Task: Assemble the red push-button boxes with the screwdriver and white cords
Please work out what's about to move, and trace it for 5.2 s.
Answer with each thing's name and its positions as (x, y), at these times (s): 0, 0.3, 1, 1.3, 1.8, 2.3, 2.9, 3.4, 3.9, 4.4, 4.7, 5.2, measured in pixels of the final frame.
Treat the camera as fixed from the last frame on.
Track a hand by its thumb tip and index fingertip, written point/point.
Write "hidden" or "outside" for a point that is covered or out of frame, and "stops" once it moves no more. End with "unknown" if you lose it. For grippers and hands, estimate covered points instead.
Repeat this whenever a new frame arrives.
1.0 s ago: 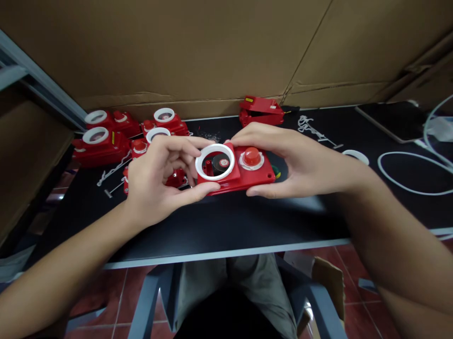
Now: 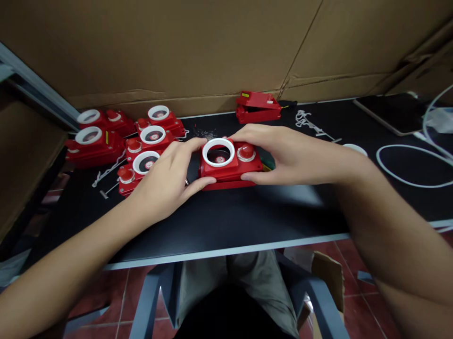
left hand: (211, 177)/(207, 143) (212, 179)/(217, 154) (211, 180)/(221, 161) (209, 179)/(221, 161) (207, 177)/(220, 160) (207, 178)/(218, 162) (207, 176)/(220, 160) (207, 177)/(215, 160) (207, 178)/(216, 160) (206, 177)/(218, 162) (206, 177)/(215, 158) (208, 181)/(208, 145)
right hand: (242, 180)/(221, 154) (242, 181)/(224, 158) (243, 183)/(224, 163) (243, 182)/(225, 163) (245, 179)/(233, 168) (244, 179)/(232, 169) (244, 177)/(229, 165) (243, 180)/(232, 169) (242, 183)/(228, 169) (242, 180)/(234, 172) (243, 181)/(233, 171) (255, 180)/(231, 157)

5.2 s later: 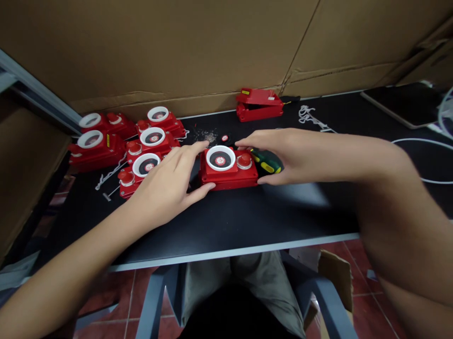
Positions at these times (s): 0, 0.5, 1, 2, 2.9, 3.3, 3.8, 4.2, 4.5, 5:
small metal screw: hidden hidden hidden hidden hidden (295, 144) (295, 144) (292, 143) (271, 144) (259, 171)
left hand: (208, 182)/(208, 146) (207, 182)/(206, 146) (209, 183)/(208, 147) (207, 184)/(205, 146) (192, 176)/(187, 147) (221, 230)/(212, 245) (220, 220)/(213, 231) (217, 215)/(213, 226) (194, 185)/(200, 187) (208, 182)/(213, 143)

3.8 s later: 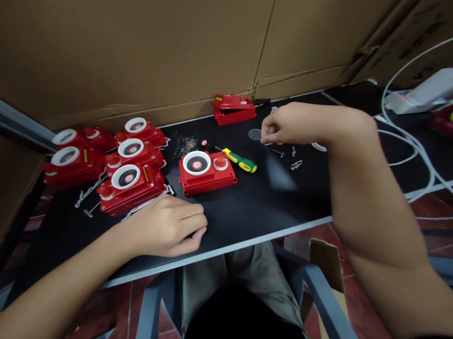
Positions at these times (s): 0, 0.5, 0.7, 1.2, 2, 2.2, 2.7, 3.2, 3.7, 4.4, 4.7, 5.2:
green and yellow screwdriver: (236, 158) (236, 158) (236, 158) (236, 158) (236, 158) (236, 158) (236, 158) (236, 158) (236, 158) (236, 158) (233, 158) (266, 92)
small metal screw: (268, 144) (266, 144) (245, 147) (233, 172) (261, 173) (261, 173) (251, 173) (242, 173) (233, 172) stops
left hand: (203, 223)/(198, 234) (200, 218)/(198, 230) (174, 192)/(177, 193) (189, 188)/(187, 151) (194, 189)/(193, 153) stops
right hand: (267, 142)/(272, 146) (273, 144)/(273, 147) (252, 151)/(252, 151) (237, 173)/(230, 177) (244, 170)/(242, 172) (263, 170)/(270, 169) (262, 173)/(268, 174) (259, 159)/(253, 158) (237, 172)/(235, 175) (239, 163)/(246, 162) (243, 171)/(254, 167) (265, 54)/(283, 79)

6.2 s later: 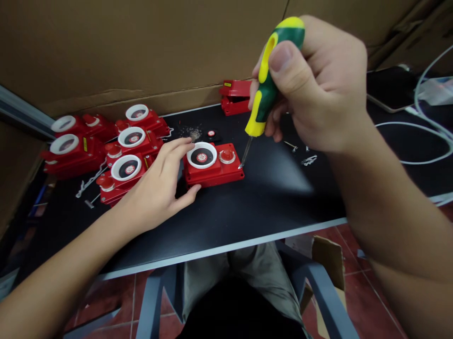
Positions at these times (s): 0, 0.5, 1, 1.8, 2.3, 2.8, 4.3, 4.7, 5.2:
green and yellow screwdriver: (267, 92) (266, 95) (271, 103) (266, 112) (223, 137) (237, 115) (265, 102) (270, 97) (261, 105)
left hand: (197, 184)/(200, 146) (197, 184)/(199, 146) (195, 182)/(195, 146) (196, 183)/(194, 146) (195, 181)/(196, 148) (195, 184)/(191, 143) (197, 184)/(194, 142) (197, 183)/(192, 142) (197, 182)/(195, 144)
right hand: (261, 49)/(263, 81) (257, 47)/(264, 83) (277, 109)/(253, 81) (244, 150)/(244, 123) (239, 134)/(233, 96) (233, 163)/(219, 133) (234, 164)/(250, 127) (239, 150)/(244, 116) (241, 162)/(243, 126)

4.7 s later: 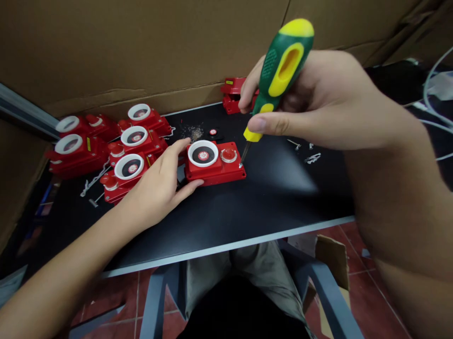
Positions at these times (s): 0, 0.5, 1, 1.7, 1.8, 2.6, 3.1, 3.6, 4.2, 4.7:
green and yellow screwdriver: (273, 92) (263, 101) (270, 97) (266, 92) (277, 88) (233, 98) (242, 100) (253, 100) (275, 109) (241, 108)
right hand: (240, 147)/(245, 112) (243, 159)/(244, 122) (244, 155)/(239, 97) (233, 152)/(248, 130) (226, 151)/(249, 136) (224, 134)/(214, 118) (230, 145)/(231, 129) (235, 161)/(241, 123) (250, 160)/(244, 131) (249, 150)/(244, 118)

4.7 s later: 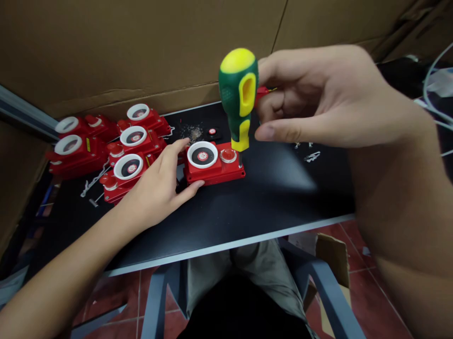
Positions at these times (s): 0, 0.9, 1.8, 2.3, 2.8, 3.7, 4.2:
green and yellow screwdriver: (239, 107) (263, 97) (269, 105) (267, 112) (262, 109) (271, 104) (268, 106)
right hand: (247, 149)/(242, 117) (226, 160)/(231, 132) (242, 158)/(240, 128) (258, 152)/(238, 121) (255, 146)/(243, 125) (258, 135)/(241, 106) (263, 135)/(242, 115)

